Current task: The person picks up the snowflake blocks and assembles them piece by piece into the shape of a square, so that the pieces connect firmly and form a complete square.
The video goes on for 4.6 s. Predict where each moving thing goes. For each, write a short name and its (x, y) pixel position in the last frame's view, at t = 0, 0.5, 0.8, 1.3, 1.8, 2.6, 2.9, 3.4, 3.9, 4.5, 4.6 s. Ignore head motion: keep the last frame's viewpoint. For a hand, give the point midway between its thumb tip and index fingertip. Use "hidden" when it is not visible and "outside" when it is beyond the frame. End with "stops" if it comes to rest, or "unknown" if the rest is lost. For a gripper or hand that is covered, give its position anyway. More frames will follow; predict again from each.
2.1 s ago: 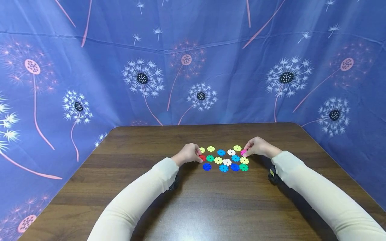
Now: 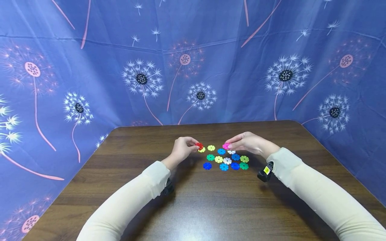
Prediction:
red snowflake block: (200, 145) (201, 146) (202, 146) (202, 147) (200, 148) (196, 150) (195, 150) (194, 150) (193, 151) stops
pink snowflake block: (227, 146) (219, 145) (215, 147) (209, 148) (206, 150) (203, 151) (202, 151) (202, 151) (201, 151) stops
right hand: (231, 146) (224, 144) (220, 146) (213, 147) (210, 148) (208, 149) (207, 150) (212, 145) (221, 142) (226, 144) (226, 145)

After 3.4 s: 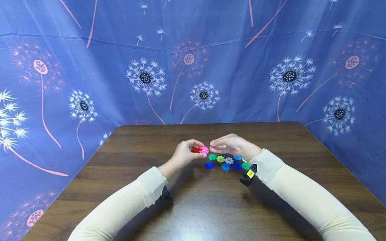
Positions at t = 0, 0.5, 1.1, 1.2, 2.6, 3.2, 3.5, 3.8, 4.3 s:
light blue snowflake block: (223, 151) (223, 151) (223, 151) (223, 151) (222, 151) (222, 146) (221, 143) (221, 142) (218, 143)
right hand: (214, 145) (224, 142) (229, 143) (228, 145) (227, 152) (226, 148) (227, 144) (226, 144) (222, 144)

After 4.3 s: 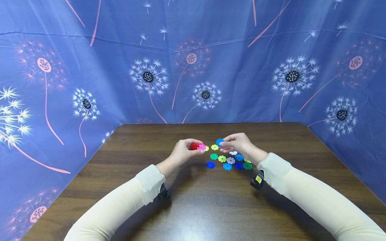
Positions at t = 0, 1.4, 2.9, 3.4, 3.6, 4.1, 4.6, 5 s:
light blue snowflake block: (220, 143) (209, 146) (209, 145) (207, 146) stops
right hand: (224, 144) (213, 148) (213, 149) (222, 145) (224, 145) (232, 143) (235, 147) (236, 151)

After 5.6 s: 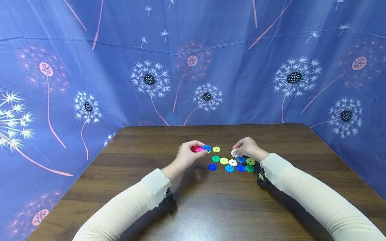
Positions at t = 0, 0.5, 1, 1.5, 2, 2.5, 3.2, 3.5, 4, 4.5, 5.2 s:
red snowflake block: (194, 149) (195, 149) (195, 148) (198, 149) (200, 150) (201, 152) (201, 149) (199, 150) (197, 151) (196, 153) (196, 154)
white snowflake block: (235, 153) (227, 150) (224, 149) (220, 149) (220, 150) (219, 152) (220, 150) (220, 152) (217, 152) (216, 155) (216, 156)
left hand: (210, 151) (210, 151) (211, 150) (214, 150) (217, 153) (217, 155) (218, 152) (217, 153) (214, 154) (213, 157) (213, 157)
right hand: (237, 153) (231, 150) (227, 148) (224, 148) (224, 149) (223, 151) (224, 148) (226, 149) (233, 157) (240, 163) (243, 168)

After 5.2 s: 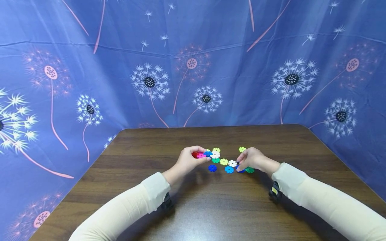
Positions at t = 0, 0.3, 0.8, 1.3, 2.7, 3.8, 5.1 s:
red snowflake block: (195, 155) (195, 155) (196, 155) (196, 155) (198, 153) (198, 153) (197, 167)
dark blue snowflake block: (240, 169) (239, 168) (240, 168) (235, 162) (225, 152) (224, 152) (215, 153)
right hand: (243, 168) (243, 170) (241, 169) (238, 163) (229, 154) (228, 153) (226, 154)

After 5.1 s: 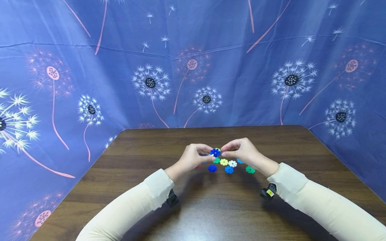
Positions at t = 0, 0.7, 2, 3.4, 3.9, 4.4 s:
dark blue snowflake block: (215, 153) (208, 150) (202, 149) stops
yellow snowflake block: hidden (243, 151) (242, 150) (221, 150) (211, 151) (210, 151)
left hand: (219, 156) (213, 155) (206, 152) stops
right hand: (226, 154) (238, 146) (245, 151) (224, 149) (216, 150) (214, 151)

